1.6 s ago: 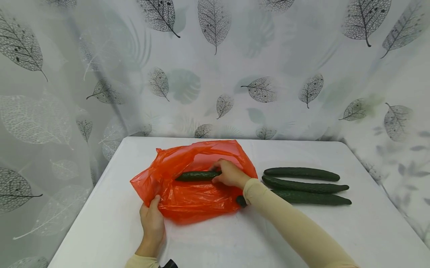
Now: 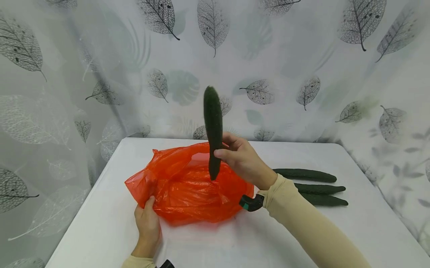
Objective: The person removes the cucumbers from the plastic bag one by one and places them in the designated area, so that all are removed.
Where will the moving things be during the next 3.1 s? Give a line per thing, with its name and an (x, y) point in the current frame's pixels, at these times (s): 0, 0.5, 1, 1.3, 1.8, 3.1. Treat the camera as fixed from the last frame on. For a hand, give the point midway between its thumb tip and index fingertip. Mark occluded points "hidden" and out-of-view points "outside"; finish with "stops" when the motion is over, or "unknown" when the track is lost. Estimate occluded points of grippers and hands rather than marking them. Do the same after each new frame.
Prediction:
dark green cucumber: (214, 130) (253, 110) (256, 138) (264, 166) (285, 197) (290, 210)
left hand: (151, 190) (150, 190) (150, 190) (148, 189) (146, 187) (145, 182)
right hand: (214, 145) (247, 130) (262, 150) (273, 171) (296, 198) (305, 213)

